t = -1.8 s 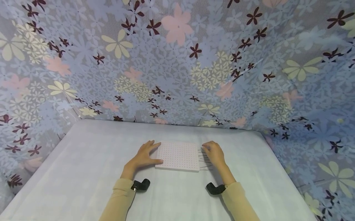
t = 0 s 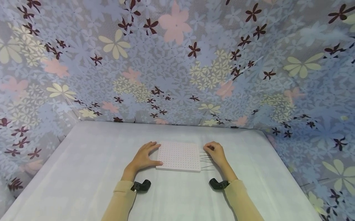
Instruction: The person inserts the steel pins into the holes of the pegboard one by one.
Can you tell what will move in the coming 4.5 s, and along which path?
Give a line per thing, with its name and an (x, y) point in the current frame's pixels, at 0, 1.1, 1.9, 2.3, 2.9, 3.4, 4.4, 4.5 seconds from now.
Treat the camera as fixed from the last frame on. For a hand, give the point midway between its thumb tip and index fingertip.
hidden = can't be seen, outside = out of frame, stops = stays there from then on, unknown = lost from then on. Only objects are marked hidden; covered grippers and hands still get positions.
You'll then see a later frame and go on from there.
thin steel pin: (205, 149) (201, 146) (193, 148) (191, 149) (190, 150) (188, 151) stops
right hand: (208, 147) (205, 142) (197, 145) (194, 147) (192, 149) (188, 152) stops

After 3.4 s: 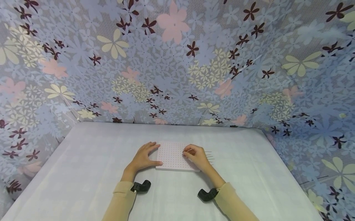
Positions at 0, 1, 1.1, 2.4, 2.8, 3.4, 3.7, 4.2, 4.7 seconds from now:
right hand: (187, 151) (187, 152) (187, 152) (199, 148) (205, 146) (208, 149) (208, 149) (208, 149) (210, 145)

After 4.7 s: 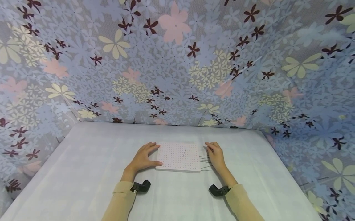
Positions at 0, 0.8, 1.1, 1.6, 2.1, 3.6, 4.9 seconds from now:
thin steel pin: (206, 147) (206, 147) (206, 146) (200, 148) (193, 150) (188, 153) (186, 154)
right hand: (210, 145) (210, 144) (210, 143) (203, 145) (196, 149) (192, 153) (190, 152)

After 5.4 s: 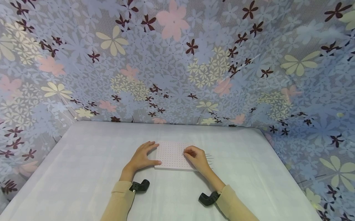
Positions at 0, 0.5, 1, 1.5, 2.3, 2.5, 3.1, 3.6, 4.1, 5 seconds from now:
thin steel pin: (209, 154) (209, 154) (209, 154) (209, 154) (204, 154) (204, 154) (204, 150) (205, 149) (206, 148) (197, 154)
right hand: (189, 152) (189, 153) (198, 148) (205, 147) (206, 152) (206, 152) (207, 148) (209, 146) (208, 144) (198, 149)

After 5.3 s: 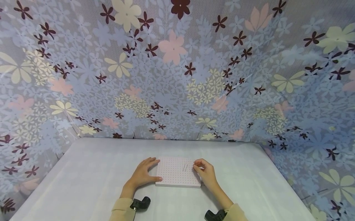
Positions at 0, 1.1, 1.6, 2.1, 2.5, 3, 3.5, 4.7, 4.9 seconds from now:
right hand: (197, 164) (192, 168) (192, 168) (192, 166) (192, 166) (192, 166) (191, 168) (202, 165) (204, 165)

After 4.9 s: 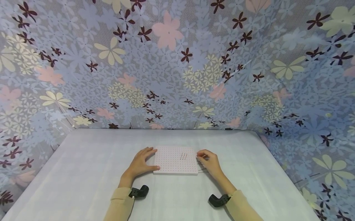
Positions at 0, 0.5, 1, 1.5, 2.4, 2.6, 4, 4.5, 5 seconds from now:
thin steel pin: (207, 160) (207, 160) (207, 160) (203, 159) (206, 155) (207, 154) (193, 153) (189, 154) (188, 155)
right hand: (201, 155) (205, 155) (207, 157) (206, 157) (210, 152) (211, 152) (198, 151) (193, 152) (192, 153)

